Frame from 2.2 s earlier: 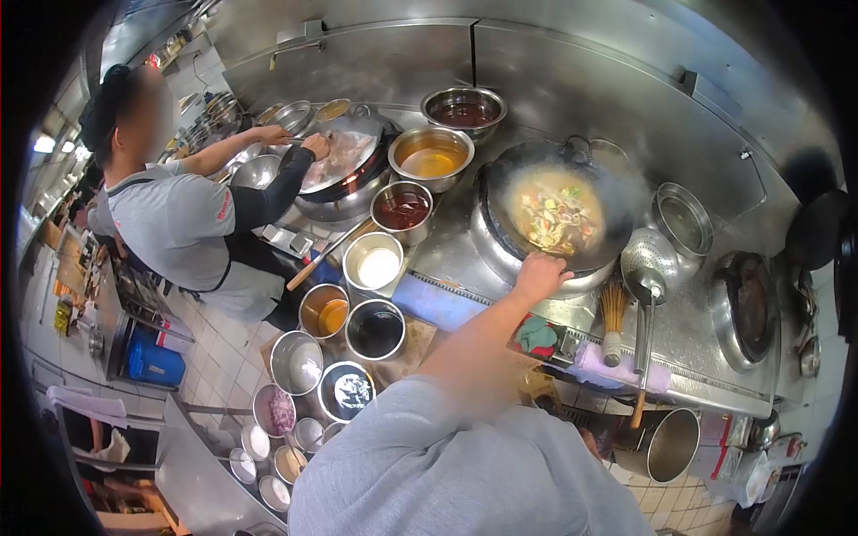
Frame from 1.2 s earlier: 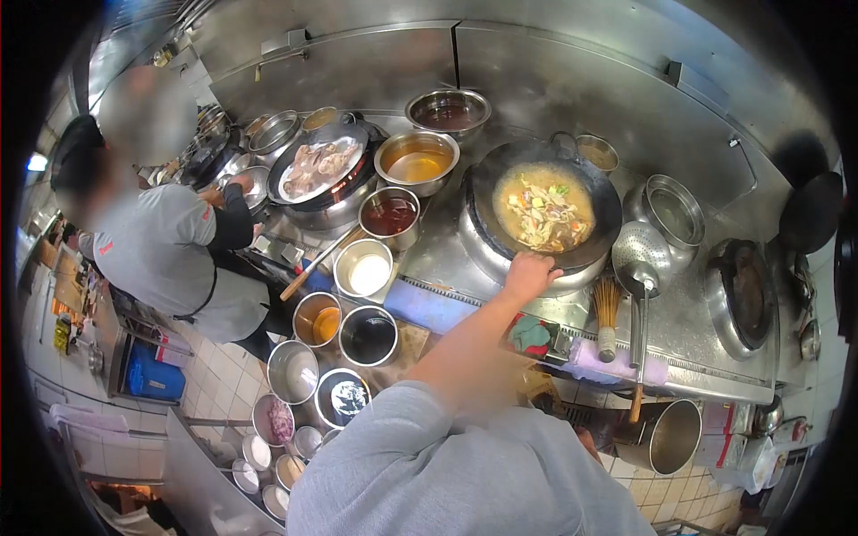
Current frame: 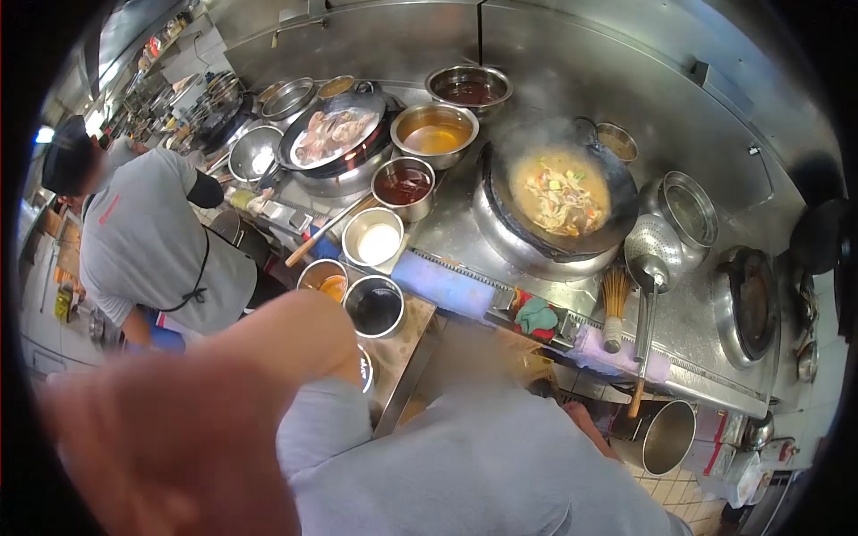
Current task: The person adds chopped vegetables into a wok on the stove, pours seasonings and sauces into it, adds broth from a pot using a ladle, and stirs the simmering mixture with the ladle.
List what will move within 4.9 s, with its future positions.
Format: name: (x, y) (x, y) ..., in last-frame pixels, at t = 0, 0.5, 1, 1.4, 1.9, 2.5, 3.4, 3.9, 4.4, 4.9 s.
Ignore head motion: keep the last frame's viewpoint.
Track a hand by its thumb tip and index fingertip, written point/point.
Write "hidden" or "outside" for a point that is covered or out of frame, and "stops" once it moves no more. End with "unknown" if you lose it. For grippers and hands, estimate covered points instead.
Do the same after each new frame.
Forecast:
long steel ladle with wooden handle: (648, 311) (648, 311) (648, 311) (648, 311) (652, 309) (673, 238) (616, 214) (592, 209) (598, 210) (641, 223)

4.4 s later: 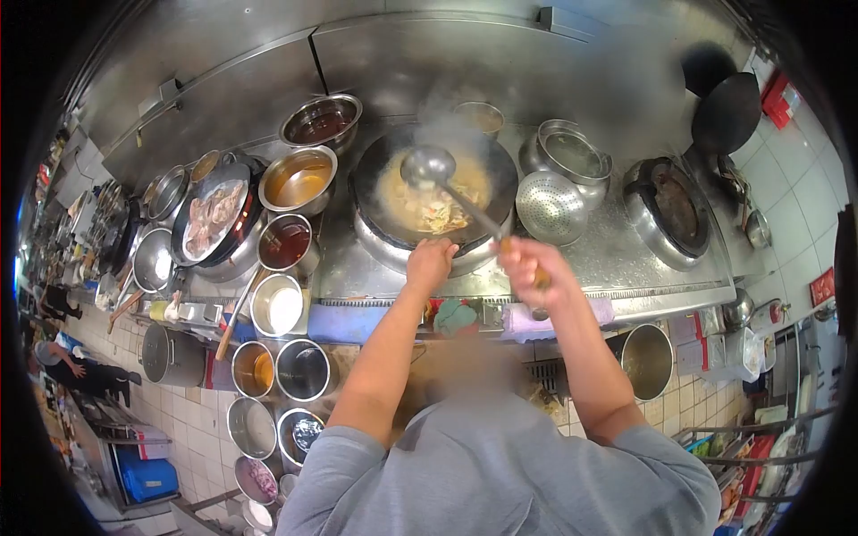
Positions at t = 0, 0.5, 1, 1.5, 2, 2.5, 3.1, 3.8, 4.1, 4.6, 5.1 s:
long steel ladle with wooden handle: (460, 200) (510, 193) (495, 216) (465, 219) (466, 225) (480, 242) (493, 195) (501, 220) (513, 224) (521, 227) (515, 236)
right hand: (516, 237)/(496, 241) (538, 255)/(537, 254) (515, 268)/(517, 268) (493, 270)/(495, 268) (505, 308)/(512, 283) (522, 316)/(519, 309) (514, 275)/(524, 252) (536, 291)/(534, 284) (543, 293)/(541, 283) (553, 303)/(550, 293) (548, 304)/(548, 302)

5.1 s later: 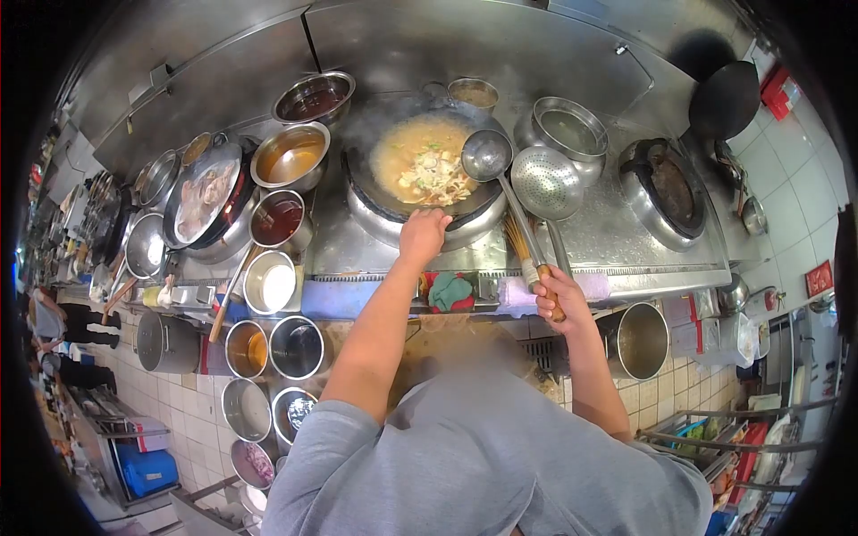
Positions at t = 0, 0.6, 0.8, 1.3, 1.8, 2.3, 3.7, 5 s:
long steel ladle with wooden handle: (512, 201) (494, 193) (471, 185) (493, 164) (488, 180) (491, 179) (474, 199) (473, 184)
right hand: (545, 275)/(545, 273) (518, 273)/(523, 255) (494, 257)/(496, 242) (511, 240)/(518, 223) (517, 235)/(519, 235) (516, 238)/(517, 234) (511, 260)/(513, 257) (525, 229)/(512, 226)

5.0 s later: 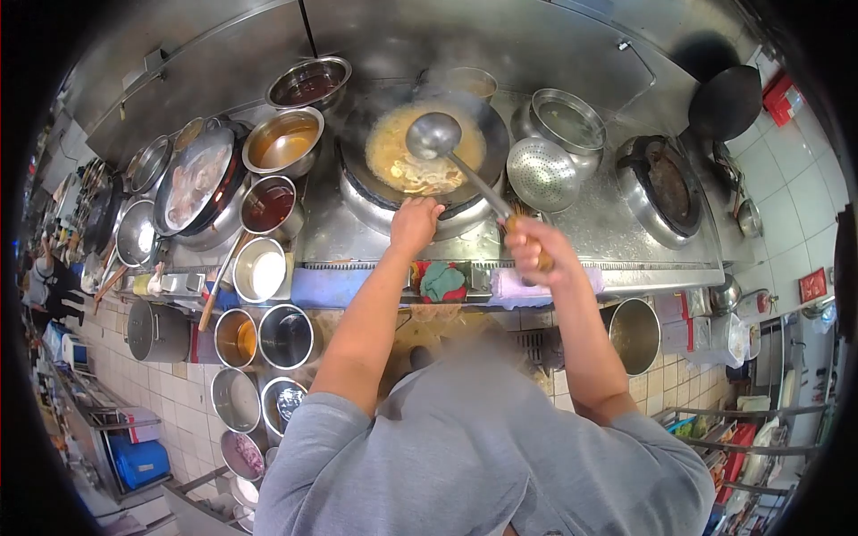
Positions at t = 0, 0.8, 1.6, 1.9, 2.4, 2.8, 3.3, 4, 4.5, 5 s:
long steel ladle with wooden handle: (469, 173) (490, 177) (470, 195) (455, 195) (468, 124) (480, 186) (496, 182) (486, 194) (466, 201) (473, 157)
right hand: (521, 221)/(508, 217) (522, 244)/(522, 242) (501, 259)/(503, 257) (498, 247)/(497, 246) (510, 171)/(494, 169) (524, 240)/(524, 242) (535, 269)/(531, 256) (524, 267)/(521, 261) (511, 267)/(509, 264) (545, 191)/(519, 191)

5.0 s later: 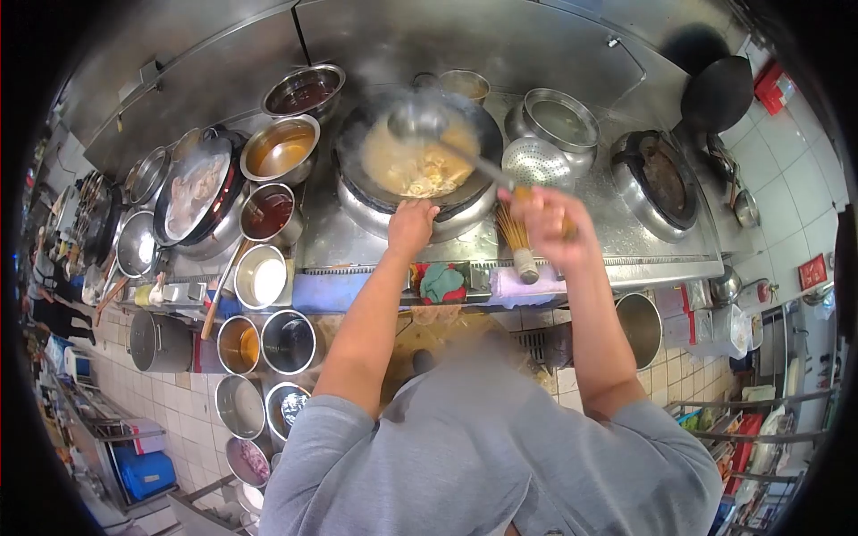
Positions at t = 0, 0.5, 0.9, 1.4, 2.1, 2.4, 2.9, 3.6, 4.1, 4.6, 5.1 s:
long steel ladle with wooden handle: (466, 157) (478, 141) (323, 253) (296, 290) (298, 286) (300, 296) (287, 288) (293, 296) (293, 279) (300, 294) (290, 295)
left hand: (437, 208)/(429, 210) (433, 241)/(420, 210) (277, 290)/(246, 287) (280, 295)/(241, 303) (281, 294)/(244, 303) (281, 294)/(244, 303) (281, 294)/(244, 303) (281, 294)/(244, 303) (282, 295)/(244, 303) (282, 295)/(245, 303) (242, 317)/(232, 323)
right hand: (538, 187)/(512, 188) (520, 234)/(519, 217) (432, 320)/(421, 291) (376, 327)/(358, 300) (373, 322)/(357, 294) (374, 338)/(358, 306) (376, 325)/(359, 295) (370, 333)/(357, 304) (370, 316)/(357, 286) (361, 327)/(353, 308) (351, 299)/(354, 300)

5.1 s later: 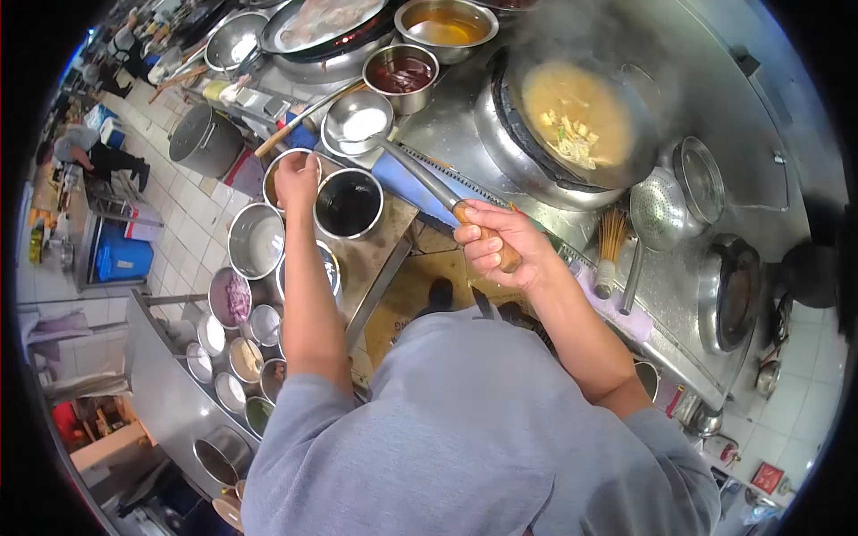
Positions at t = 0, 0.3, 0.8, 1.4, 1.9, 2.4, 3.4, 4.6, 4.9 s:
long steel ladle with wooden handle: (408, 162) (490, 113) (617, 156) (628, 161) (626, 159) (633, 159) (632, 153) (627, 169) (622, 162)
left hand: (316, 154)/(300, 155) (414, 141)/(410, 140) (582, 186)/(583, 183) (561, 208)/(574, 170) (568, 211)/(572, 170) (566, 213)/(570, 169) (570, 216)/(567, 169) (566, 219)/(571, 174) (576, 219)/(571, 172)
right hand: (472, 208)/(473, 211) (574, 214)/(572, 216) (625, 239)/(624, 227) (611, 234)/(620, 217) (607, 225)/(619, 208) (615, 232)/(625, 213) (613, 227)/(623, 209) (624, 233)/(626, 218) (611, 193)/(613, 183)

